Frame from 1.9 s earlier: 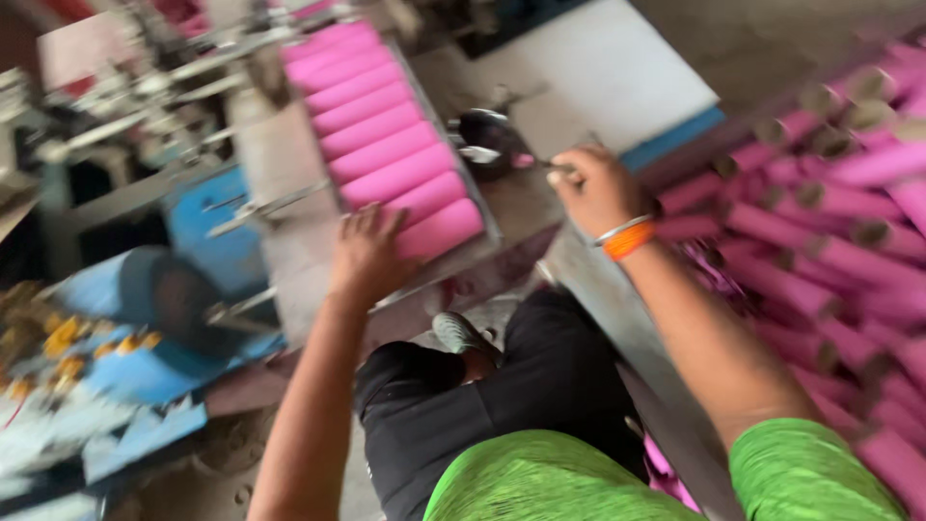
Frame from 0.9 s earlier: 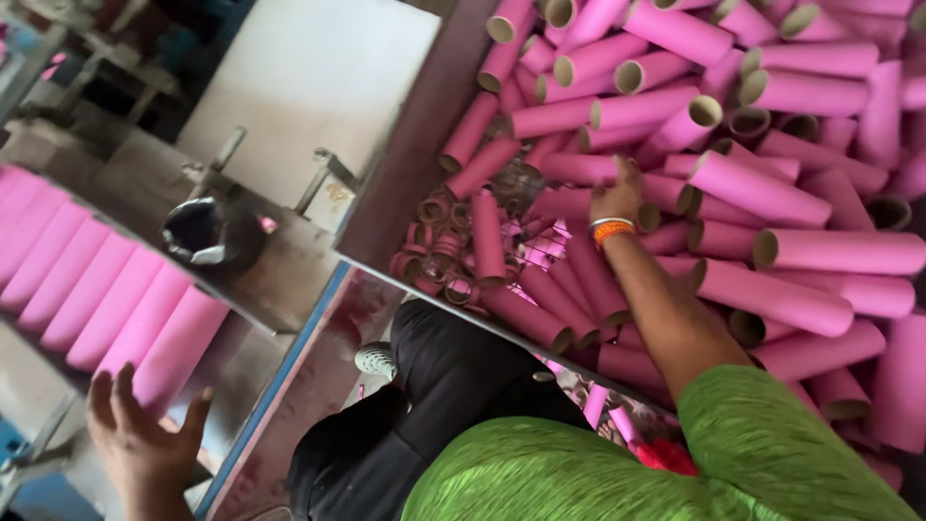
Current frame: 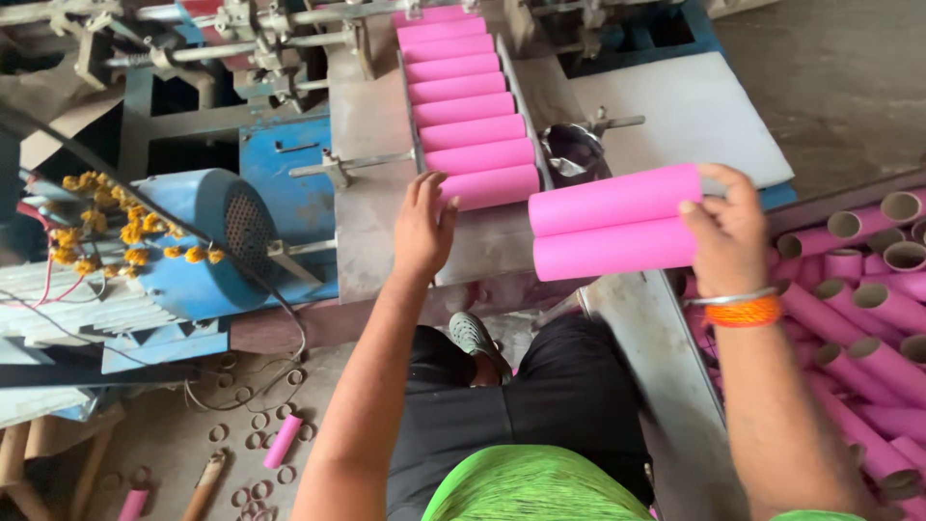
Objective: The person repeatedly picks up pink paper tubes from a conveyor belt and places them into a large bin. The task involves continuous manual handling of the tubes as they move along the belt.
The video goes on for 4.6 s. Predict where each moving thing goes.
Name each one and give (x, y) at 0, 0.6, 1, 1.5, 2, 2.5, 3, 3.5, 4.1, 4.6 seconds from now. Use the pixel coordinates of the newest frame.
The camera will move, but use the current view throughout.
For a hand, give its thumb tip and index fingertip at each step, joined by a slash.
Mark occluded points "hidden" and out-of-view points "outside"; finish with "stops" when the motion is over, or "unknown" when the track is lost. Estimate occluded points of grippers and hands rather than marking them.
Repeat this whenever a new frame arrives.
pair of pink paper tubes: (616, 221) (502, 213) (485, 173) stops
pair of pink paper tubes: hidden hidden hidden hidden (778, 399) (621, 216) (551, 211) (499, 216) (489, 176) (489, 176)
pair of pink paper tubes: hidden hidden hidden hidden hidden hidden hidden hidden (674, 346) (646, 351)
left hand: (458, 199)/(444, 173) (494, 264)/(487, 205) (477, 234)/(475, 186) (465, 217)/(452, 186) (470, 207)/(450, 176) (461, 206)/(458, 187) (475, 201)/(466, 180) (490, 261)/(482, 223) (470, 224)/(457, 200) (475, 217)/(462, 189)
right hand: (682, 210)/(701, 170) (623, 202)/(638, 185) (805, 400)/(817, 397) (690, 409)/(685, 391) (807, 364)/(799, 342) (691, 196)/(707, 160) (601, 186)/(607, 160) (677, 216)/(690, 208) (718, 372)/(718, 350) (675, 345)/(684, 334)

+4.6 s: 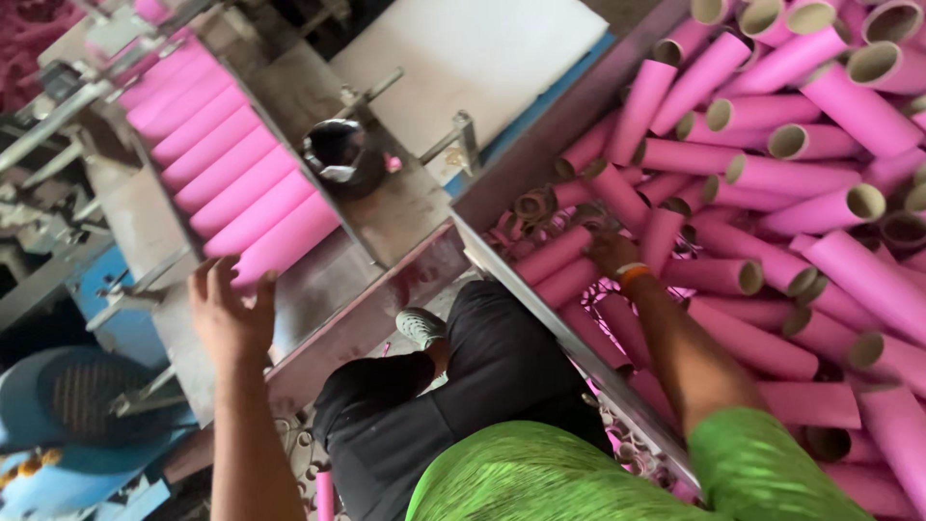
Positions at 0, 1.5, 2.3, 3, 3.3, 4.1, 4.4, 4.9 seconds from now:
pair of pink paper tubes: (558, 269) (301, 258) (234, 187) stops
pair of pink paper tubes: hidden hidden hidden hidden (674, 214) (348, 228) (313, 249) (298, 258)
left hand: (273, 272)/(237, 258) (315, 312)/(284, 286) (279, 280)/(251, 273) (294, 282)/(268, 270) (278, 281)/(256, 271) (243, 286)/(223, 274) (318, 299)/(280, 272) (308, 294)/(273, 265)
right hand: (581, 249)/(587, 232) (367, 181)/(369, 179) (677, 243)/(691, 209) (638, 221)/(641, 216) (719, 186)/(727, 166) (369, 184)/(363, 161) (337, 213)/(332, 194) (622, 264)/(626, 249)

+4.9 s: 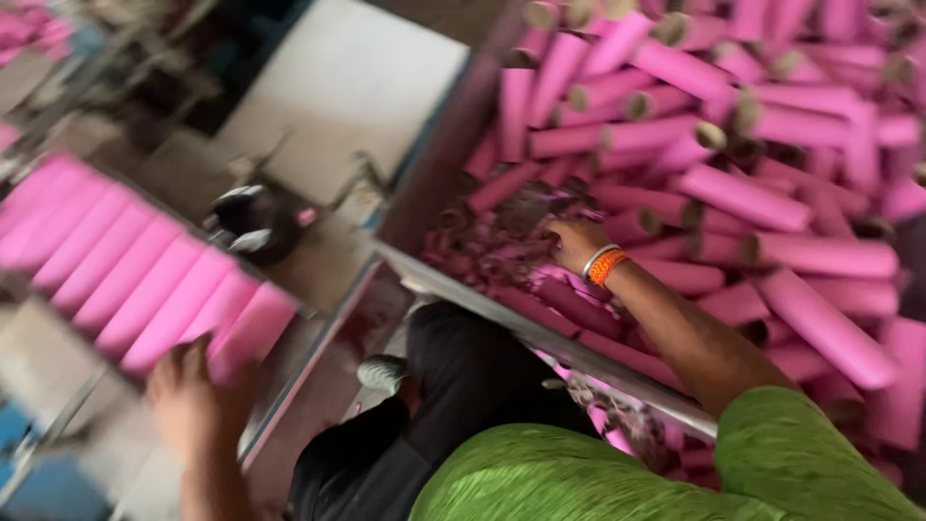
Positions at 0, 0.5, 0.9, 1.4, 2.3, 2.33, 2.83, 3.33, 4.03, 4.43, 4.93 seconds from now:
pair of pink paper tubes: (231, 327) (141, 279) stops
pair of pink paper tubes: hidden hidden (650, 228) (500, 152) (238, 325) (240, 324) (224, 341) (187, 311) stops
pair of pink paper tubes: hidden hidden hidden hidden hidden hidden hidden hidden (671, 158) (595, 134) (266, 267)
left hand: (251, 360)/(205, 342) (209, 344)/(174, 342) (208, 344)/(178, 342) (194, 383)/(154, 374) (242, 379)/(197, 366) (252, 380)/(206, 365) (231, 398)/(178, 377) (187, 376)/(158, 380) (205, 370)/(166, 376) (213, 355)/(170, 351) (178, 371)/(132, 369)
right hand: (544, 248)/(544, 234) (629, 249)/(626, 218) (673, 226)/(680, 211) (533, 139)/(528, 99) (255, 276)/(243, 249) (252, 281)/(244, 252) (548, 221)/(554, 213) (696, 159)/(709, 121) (679, 167)/(681, 157) (632, 118)/(634, 107) (326, 200)/(318, 188)

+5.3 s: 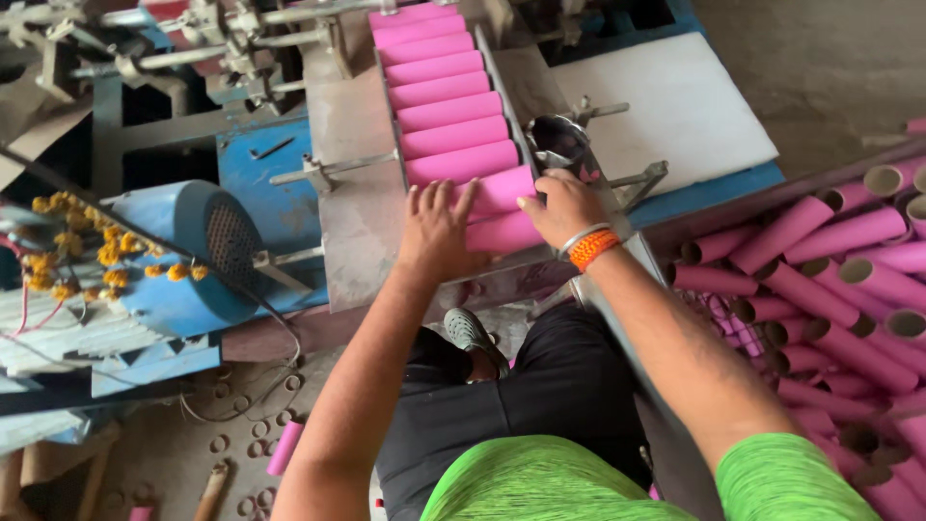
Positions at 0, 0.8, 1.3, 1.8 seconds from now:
pair of pink paper tubes: (489, 211) (527, 197) stops
pair of pink paper tubes: hidden hidden (806, 404) (839, 412)
left hand: (494, 262)/(471, 181) (446, 237)/(423, 195) (447, 217)/(418, 185) (447, 214)/(427, 186)
right hand: (519, 198)/(533, 187) (784, 392)/(793, 386) (777, 387)/(780, 386) (831, 408)/(882, 405)

